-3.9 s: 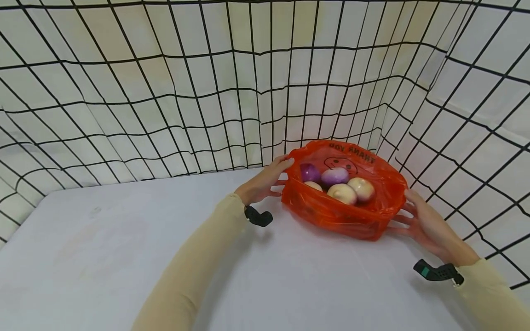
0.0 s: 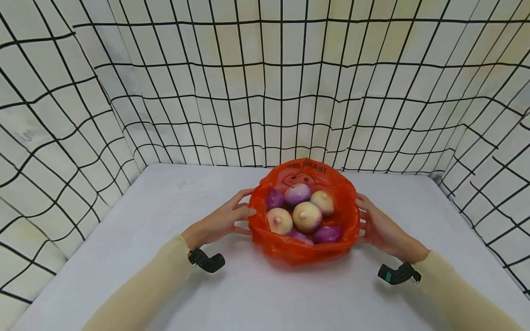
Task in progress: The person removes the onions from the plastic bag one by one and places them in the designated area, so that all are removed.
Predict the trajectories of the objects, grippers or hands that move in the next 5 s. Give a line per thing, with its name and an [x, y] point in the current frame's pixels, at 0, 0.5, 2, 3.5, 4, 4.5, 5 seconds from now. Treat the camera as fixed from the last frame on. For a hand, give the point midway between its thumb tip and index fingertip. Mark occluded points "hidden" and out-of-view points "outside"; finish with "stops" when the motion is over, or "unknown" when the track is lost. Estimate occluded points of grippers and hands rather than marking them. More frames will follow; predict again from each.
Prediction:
red plastic bag: [304, 211] [287, 221] [262, 234] stops
dark purple onion: [328, 235] [328, 235] [328, 235] [328, 235] [328, 235] [291, 254] [291, 255]
left hand: [248, 201] [230, 211] [191, 198] [202, 194] [202, 196] [203, 200] [206, 202]
right hand: [342, 195] [327, 202] [322, 198] [280, 237] [279, 246] [280, 253] [279, 259]

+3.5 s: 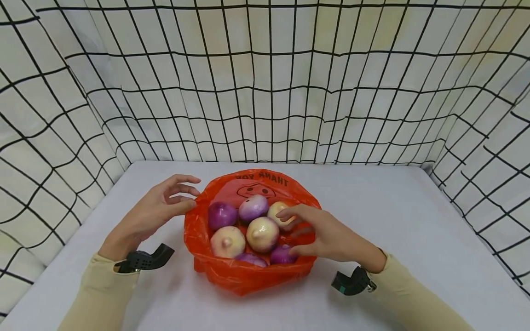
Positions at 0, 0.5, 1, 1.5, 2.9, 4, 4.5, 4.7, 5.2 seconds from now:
dark purple onion: [282, 255] [282, 255] [285, 257] [285, 258] [284, 250] [305, 214] [316, 201] [319, 198] [328, 190]
left hand: [190, 192] [190, 194] [192, 199] [194, 200] [192, 198] [192, 203] stops
right hand: [273, 234] [272, 243] [274, 251] [273, 257] [275, 251] [297, 213] [308, 202] [311, 200] [319, 191]

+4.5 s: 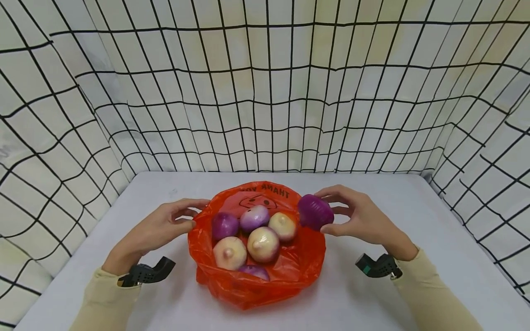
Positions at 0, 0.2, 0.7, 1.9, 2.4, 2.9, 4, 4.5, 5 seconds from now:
dark purple onion: [316, 211] [318, 208] [327, 200] [337, 199] [339, 202] [340, 206] [339, 209] stops
right hand: [307, 212] [310, 210] [319, 201] [329, 198] [330, 200] [331, 204] stops

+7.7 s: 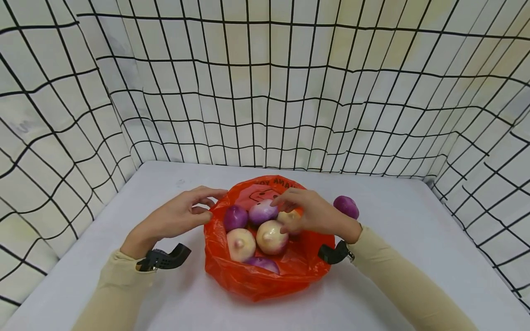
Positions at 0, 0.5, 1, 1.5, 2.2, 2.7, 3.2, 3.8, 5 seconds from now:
large white onion: [272, 237] [272, 237] [271, 239] [268, 241] [270, 242] [270, 241] [270, 235] [278, 223] [320, 199]
right hand: [266, 218] [262, 227] [262, 232] [260, 237] [260, 243] [261, 242] [262, 235] [270, 221] [315, 200]

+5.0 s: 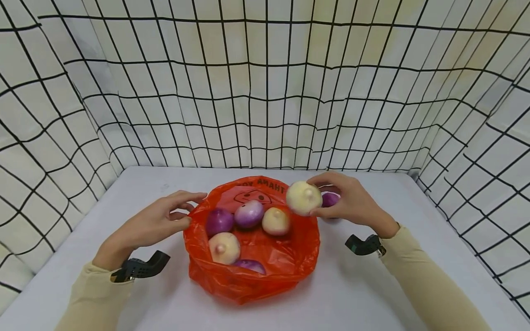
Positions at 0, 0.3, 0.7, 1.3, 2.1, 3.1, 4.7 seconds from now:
large white onion: [304, 198] [315, 194] [329, 193] [345, 192] [355, 194] [359, 200] [359, 207]
right hand: [298, 199] [310, 196] [324, 193] [340, 193] [349, 194] [352, 199] [352, 206]

